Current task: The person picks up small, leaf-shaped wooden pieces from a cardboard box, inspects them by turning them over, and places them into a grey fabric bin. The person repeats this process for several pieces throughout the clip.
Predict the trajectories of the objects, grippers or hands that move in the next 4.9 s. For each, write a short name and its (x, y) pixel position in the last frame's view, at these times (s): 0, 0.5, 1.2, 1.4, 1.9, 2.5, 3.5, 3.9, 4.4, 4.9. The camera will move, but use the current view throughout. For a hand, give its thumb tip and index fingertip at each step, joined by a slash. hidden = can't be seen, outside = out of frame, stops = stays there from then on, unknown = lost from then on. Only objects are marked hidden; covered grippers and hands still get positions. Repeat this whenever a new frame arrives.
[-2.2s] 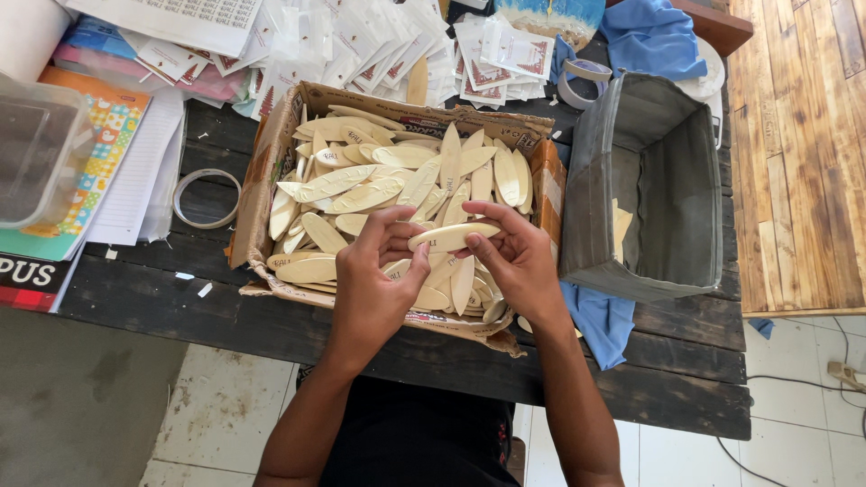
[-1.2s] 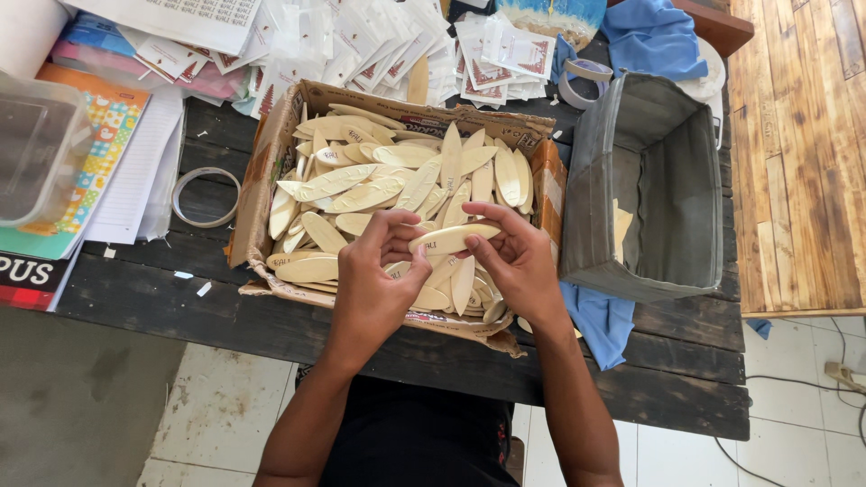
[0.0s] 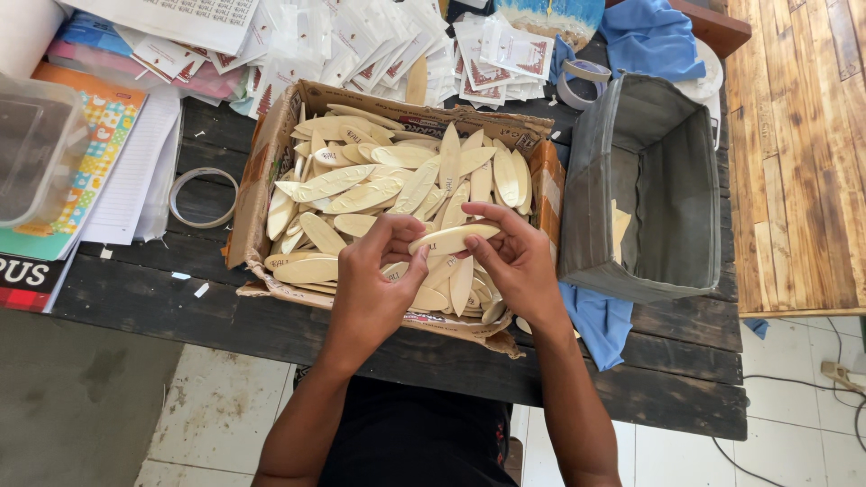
leaf-shaped wooden piece: (453, 238) (457, 237) (609, 210) (684, 211) hidden hidden hidden hidden hidden hidden
leaf-shaped wooden piece: hidden hidden hidden hidden hidden hidden hidden (468, 154) (470, 153) (446, 172)
left hand: (425, 248)/(422, 226) (418, 253)/(428, 223) (433, 258)/(444, 243) (435, 254)/(449, 242) (436, 260)/(448, 244) (441, 175)/(450, 160) (395, 160)/(412, 151) (396, 155)/(409, 148) (397, 152)/(407, 147) (425, 169)/(441, 162)
right hand: (471, 239)/(468, 203) (474, 238)/(471, 202) (646, 227)/(642, 204) (719, 215)/(728, 210) (662, 206)/(642, 188) (489, 178)/(486, 161) (462, 186)/(433, 160) (452, 187)/(447, 166) (475, 159)/(468, 131) (466, 175)/(455, 154)

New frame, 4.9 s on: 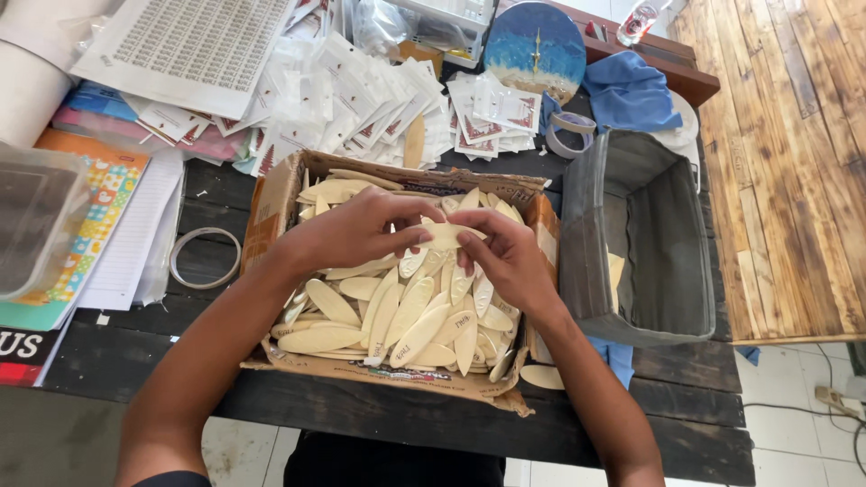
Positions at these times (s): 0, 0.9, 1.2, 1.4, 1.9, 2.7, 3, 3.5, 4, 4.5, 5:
left hand: (427, 235)/(442, 227) (406, 230)/(411, 229) (407, 230)/(412, 230) (411, 233)/(410, 230) (413, 246)/(399, 241) (411, 234)/(394, 243) (410, 225)/(394, 238) (409, 229)/(408, 238) (408, 234)/(409, 237) (409, 243)/(404, 231) (413, 245)/(396, 250)
right hand: (465, 236)/(454, 216) (466, 232)/(452, 219) (465, 230)/(448, 210) (458, 243)/(443, 216) (455, 250)/(435, 225) (460, 240)/(444, 224) (464, 236)/(448, 220) (465, 234)/(449, 218) (462, 236)/(447, 220) (463, 242)/(450, 221) (463, 249)/(454, 231)

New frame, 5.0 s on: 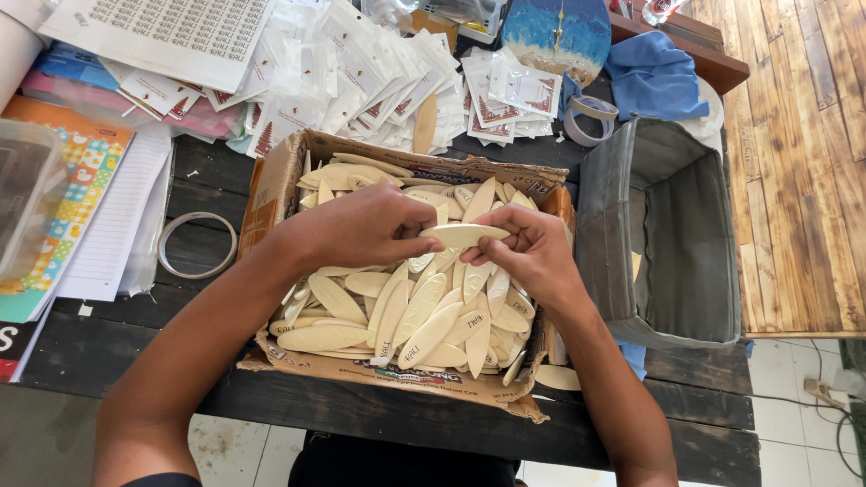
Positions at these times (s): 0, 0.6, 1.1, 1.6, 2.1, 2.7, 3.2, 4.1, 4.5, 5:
left hand: (430, 239)/(410, 244) (430, 226)/(409, 247) (432, 231)/(401, 247) (432, 241)/(402, 253) (429, 232)/(399, 248) (434, 241)/(403, 254) (435, 245)/(405, 255) (444, 251)/(408, 259) (443, 249)/(408, 258) (436, 243)/(405, 254)
right hand: (481, 244)/(473, 224) (483, 243)/(473, 223) (477, 238)/(467, 226) (476, 243)/(468, 235) (480, 243)/(469, 229) (478, 245)/(471, 235) (478, 244)/(472, 236) (470, 250)/(468, 243) (481, 250)/(470, 240) (480, 246)/(467, 230)

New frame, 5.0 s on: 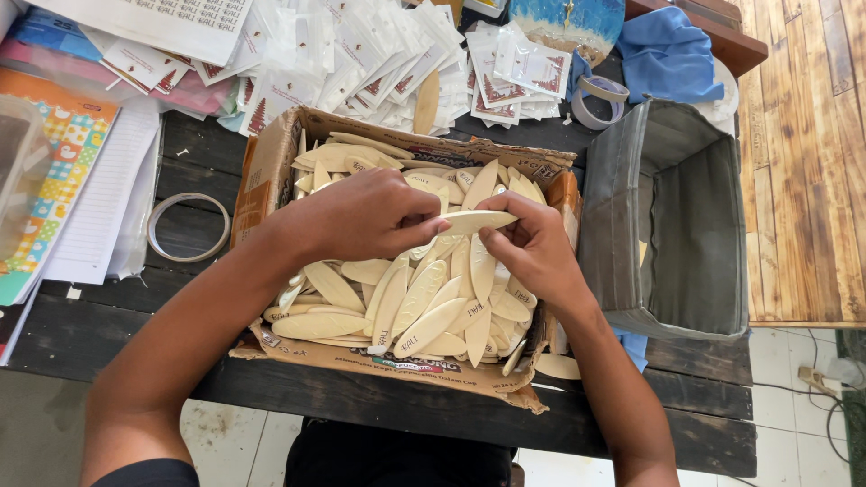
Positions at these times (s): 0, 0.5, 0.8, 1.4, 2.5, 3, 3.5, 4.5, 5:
left hand: (436, 228)/(404, 239) (446, 232)/(410, 248) (442, 215)/(412, 231) (439, 216)/(400, 233) (432, 230)/(405, 249) (439, 234)/(405, 248) (443, 241)/(420, 264) (436, 234)/(426, 235) (440, 229)/(416, 235)
right hand: (482, 232)/(470, 215) (485, 236)/(478, 221) (483, 231)/(473, 212) (482, 230)/(475, 211) (477, 239)/(471, 218) (475, 241)/(469, 219) (470, 246)/(478, 221) (488, 220)/(497, 211) (490, 225)/(500, 211)

